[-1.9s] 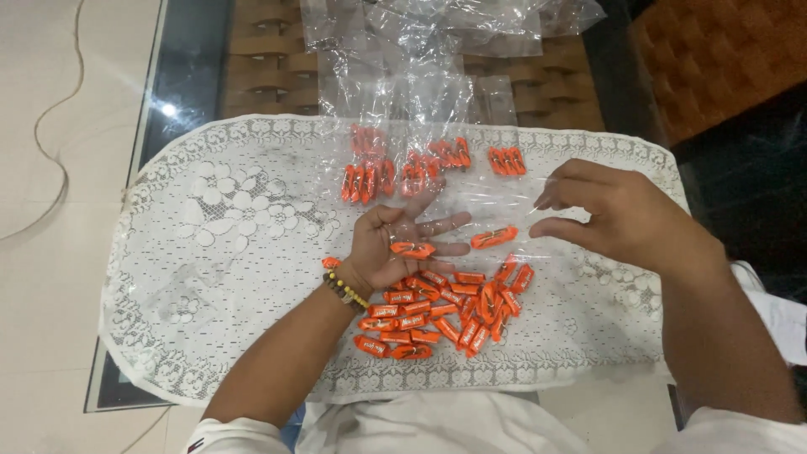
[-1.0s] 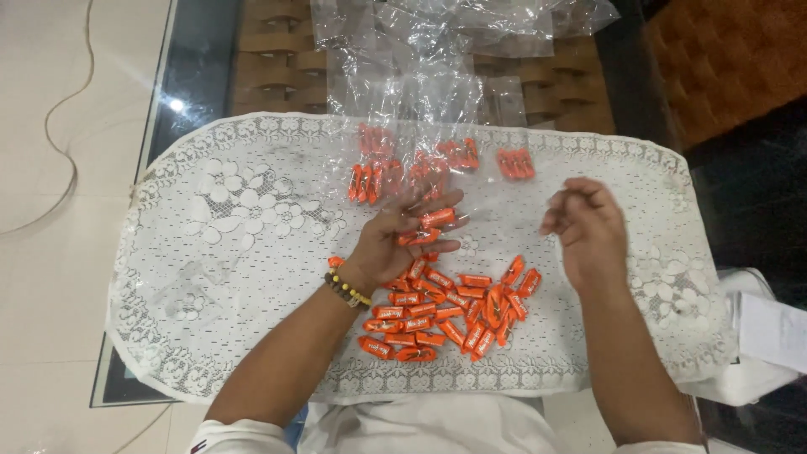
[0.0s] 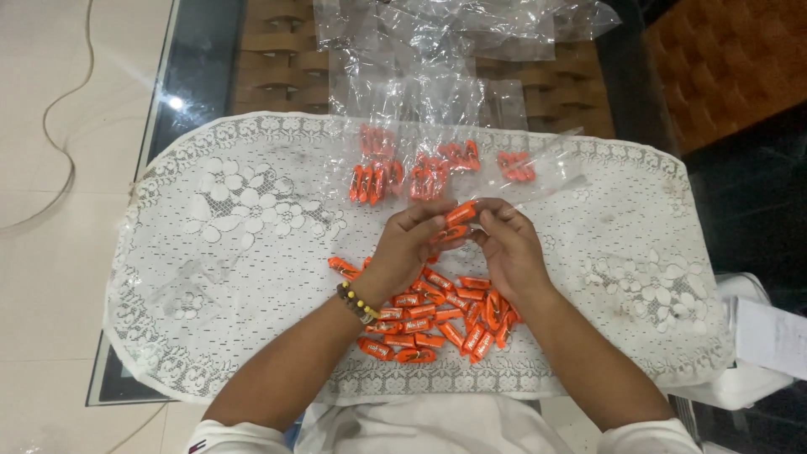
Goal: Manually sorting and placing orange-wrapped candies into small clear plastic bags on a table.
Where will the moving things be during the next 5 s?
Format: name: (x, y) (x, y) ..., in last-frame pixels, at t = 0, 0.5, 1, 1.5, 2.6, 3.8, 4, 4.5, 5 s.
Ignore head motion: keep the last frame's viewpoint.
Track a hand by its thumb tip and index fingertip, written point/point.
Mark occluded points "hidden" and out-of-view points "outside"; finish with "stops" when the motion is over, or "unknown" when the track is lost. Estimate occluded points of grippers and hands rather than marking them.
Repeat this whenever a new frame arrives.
clear plastic bag with orange candies: (507, 189) (507, 199) (508, 177) (504, 172) (506, 178) (503, 160) (488, 173) (465, 149) (498, 246)
orange candy: (451, 233) (456, 235) (467, 228) (464, 231) (462, 227) (473, 234) (471, 233) (446, 212) (455, 241)
orange candy: (460, 214) (462, 217) (464, 214) (459, 216) (457, 218) (468, 226) (463, 227) (437, 206) (453, 229)
orange candy: (474, 282) (474, 282) (474, 282) (474, 282) (474, 282) (474, 282) (474, 282) (473, 280) (605, 173)
left hand: (447, 219)/(456, 201) (453, 224)/(453, 204) (458, 229)/(462, 203) (438, 214)/(458, 198) (447, 219)/(448, 192) (463, 236)/(467, 205) (455, 229)/(464, 212) (424, 208)/(430, 190) (448, 229)/(457, 217)
right hand: (484, 213)/(474, 206) (470, 214)/(471, 203) (487, 203)/(483, 195) (472, 205)/(490, 178) (496, 200)/(495, 194) (484, 214)/(487, 214) (490, 216)/(484, 202) (471, 290)/(472, 281) (619, 176)/(624, 161)

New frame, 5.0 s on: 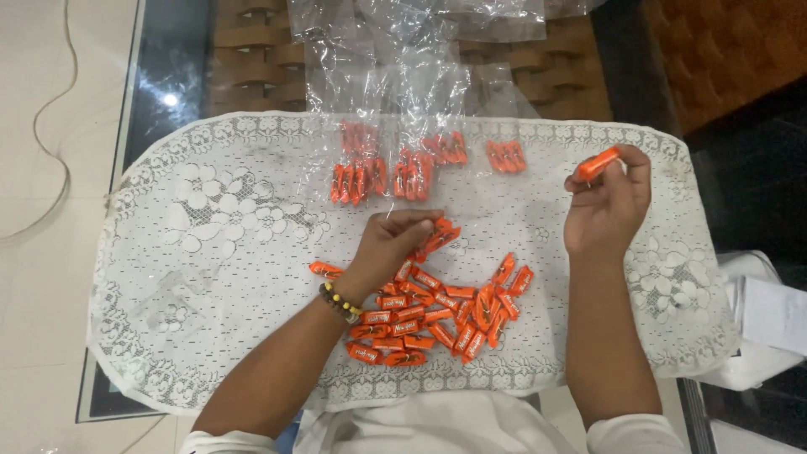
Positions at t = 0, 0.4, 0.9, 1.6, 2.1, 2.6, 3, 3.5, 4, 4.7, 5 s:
clear plastic bag with orange candies: (485, 246) (490, 260) (488, 259) (486, 258) (486, 259) (485, 258) (484, 258) (491, 218) (484, 221) stops
orange candy: (440, 242) (443, 247) (443, 249) (441, 248) (442, 251) (441, 251) (440, 251) (440, 261) (439, 258) (425, 256) (424, 255)
orange candy: (438, 230) (442, 235) (443, 237) (443, 237) (444, 238) (444, 238) (443, 238) (441, 250) (438, 247) (426, 242) (426, 242)
orange candy: (598, 163) (603, 153) (596, 161) (596, 159) (593, 161) (579, 163) (564, 171) (546, 200) (521, 197) (511, 211) (485, 215)
left hand: (432, 230)/(441, 217) (437, 231)/(447, 220) (439, 232)/(451, 221) (440, 231)/(451, 222) (441, 233)/(452, 227) (439, 232)/(452, 226) (438, 237)/(451, 231) (438, 241)/(453, 238) (433, 230)/(448, 221) (417, 201)/(444, 203) (412, 199)/(438, 204)
right hand: (612, 166)/(617, 150) (605, 161)/(628, 159) (620, 158)/(627, 152) (605, 162)/(626, 149) (606, 159)/(624, 132) (594, 159)/(591, 154) (581, 168)/(575, 160) (561, 194)/(554, 187) (534, 196)/(535, 187) (529, 222)/(526, 194) (539, 221)/(537, 200)

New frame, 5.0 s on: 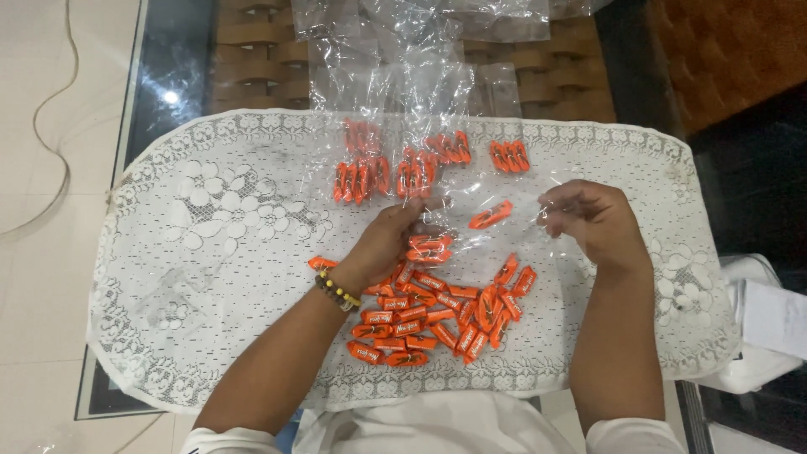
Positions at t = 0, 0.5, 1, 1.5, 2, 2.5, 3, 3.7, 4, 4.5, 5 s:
clear plastic bag with orange candies: (489, 222) (485, 227) (483, 224) (496, 225) (485, 213) (488, 207) (476, 143) (481, 158) (485, 164) (476, 158) (465, 165)
orange candy: (429, 255) (422, 255) (422, 247) (445, 262) (427, 237) (436, 242) (441, 226) (485, 224) (483, 230) (489, 223) (487, 224)
orange candy: (430, 242) (424, 241) (422, 237) (444, 251) (429, 225) (439, 231) (436, 213) (473, 218) stops
orange candy: (490, 216) (466, 230) (464, 225) (471, 214) (447, 205) (436, 206) (412, 197) (446, 222) (446, 223) (455, 223) (449, 226)
left hand: (417, 199)/(443, 204) (415, 196)/(443, 204) (417, 207)/(437, 221) (433, 210)/(465, 219) (414, 200)/(429, 196) (432, 223)/(432, 181) (424, 211)/(416, 187) (439, 228)/(448, 204) (447, 235)/(450, 213) (439, 232)/(450, 216) (450, 245)/(456, 225)
right hand: (544, 223)/(543, 201) (549, 228)/(540, 226) (551, 217)/(534, 211) (574, 207)/(550, 197) (570, 211)/(545, 205) (567, 210)/(543, 198) (451, 251)/(451, 215) (457, 229)/(461, 220) (453, 237)/(458, 228) (460, 233)/(460, 221) (465, 238)/(462, 213)

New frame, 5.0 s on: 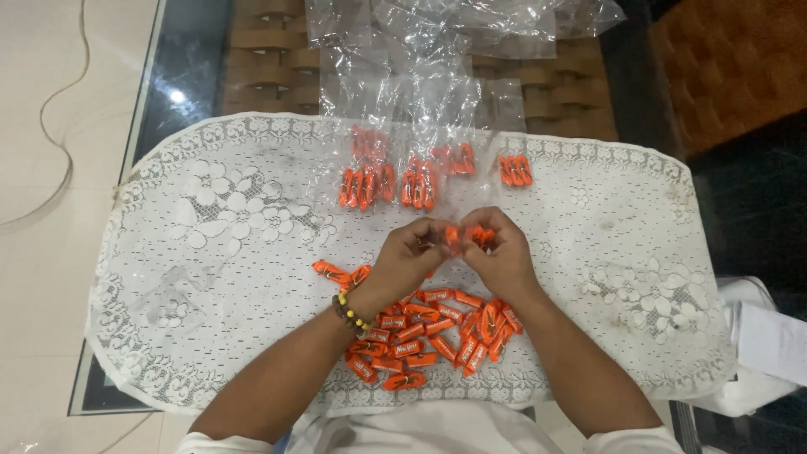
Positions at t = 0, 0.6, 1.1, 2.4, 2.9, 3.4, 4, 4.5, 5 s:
clear plastic bag with orange candies: (469, 177) (457, 172) (457, 169) (447, 176) (466, 185) (473, 185) (466, 177) (493, 175) (492, 182)
orange candy: (488, 236) (477, 232) (479, 231) (474, 231) (475, 244) (459, 247) (452, 237) (486, 232) (489, 228)
orange candy: (477, 235) (461, 235) (464, 232) (462, 232) (463, 243) (452, 240) (441, 232) (473, 228) (476, 225)
orange candy: (451, 236) (446, 233) (446, 231) (450, 234) (450, 242) (443, 237) (430, 228) (459, 227) (462, 226)
left hand: (451, 255)/(458, 235) (446, 240)/(444, 234) (448, 239)/(449, 224) (451, 249)/(446, 228) (432, 234)/(432, 182) (421, 205)/(439, 231) (407, 192)/(437, 223) (434, 223)/(432, 200) (438, 222)/(432, 214)
right hand: (466, 248)/(464, 224) (461, 241)/(456, 215) (455, 241)/(460, 220) (459, 235)/(462, 221) (460, 243)/(456, 229) (463, 238)/(463, 230) (485, 220)/(470, 226) (513, 208)/(509, 220) (520, 207)/(517, 217)

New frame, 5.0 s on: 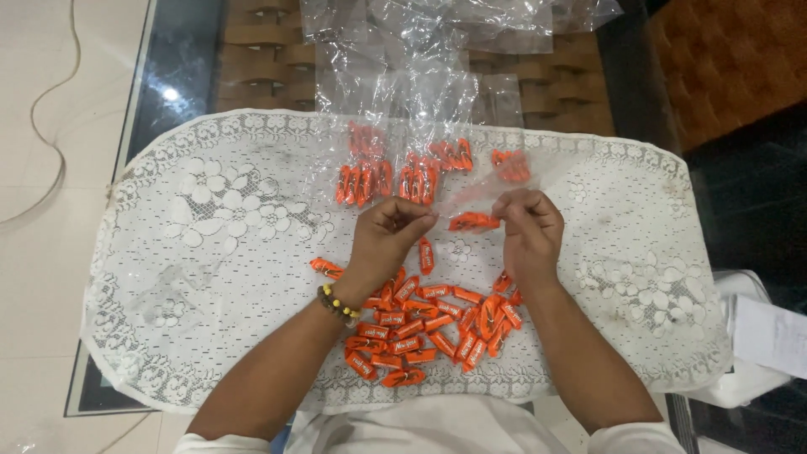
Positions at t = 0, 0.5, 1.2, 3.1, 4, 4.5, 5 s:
clear plastic bag with orange candies: (489, 177) (501, 168) (482, 163) (463, 164) stops
orange candy: (487, 223) (497, 225) (489, 210) (478, 192) stops
orange candy: (474, 221) (484, 225) (477, 207) (467, 194) stops
orange candy: (460, 222) (471, 228) (465, 206) (458, 197) stops
empty clear plastic bag: hidden hidden hidden hidden (420, 33) (405, 33) (395, 47)
left hand: (436, 218)/(430, 210) (451, 243)/(444, 205) (422, 214)/(407, 183) (438, 238)/(435, 216) (437, 242)/(427, 246) stops
right hand: (517, 202)/(515, 212) (523, 198)/(522, 208) (503, 190)/(500, 186) outside (461, 55)/(470, 48) (446, 64)/(445, 57) (441, 84)/(434, 79)

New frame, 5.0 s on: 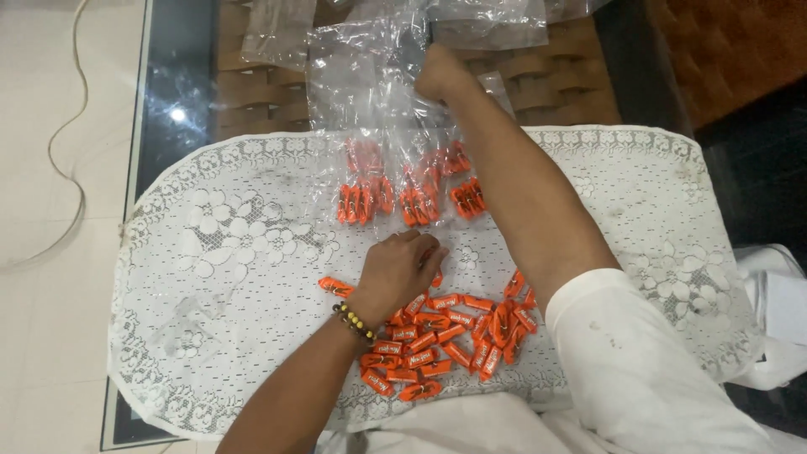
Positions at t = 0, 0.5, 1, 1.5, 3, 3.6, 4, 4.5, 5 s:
empty clear plastic bag: (385, 57) (462, 36) (595, 127) (598, 144) stops
empty clear plastic bag: hidden hidden (379, 60) (379, 60) (436, 265) (456, 244) (478, 208) (483, 202) (465, 234)
left hand: (443, 250)/(433, 259) (441, 252)/(435, 249) (445, 251)/(434, 257) (445, 247)/(428, 263) (427, 246)/(436, 244) (435, 255)/(439, 233) (435, 242)/(427, 215) (428, 239)/(426, 216) (415, 265)/(439, 225)
right hand: (435, 88)/(428, 83) (519, 25)/(521, 26) (626, 152)/(636, 133) (512, 85)/(512, 64) (528, 216)/(509, 193) (517, 204)/(519, 200) (556, 181)/(556, 178) (572, 177)/(561, 181) (553, 199)/(543, 212)

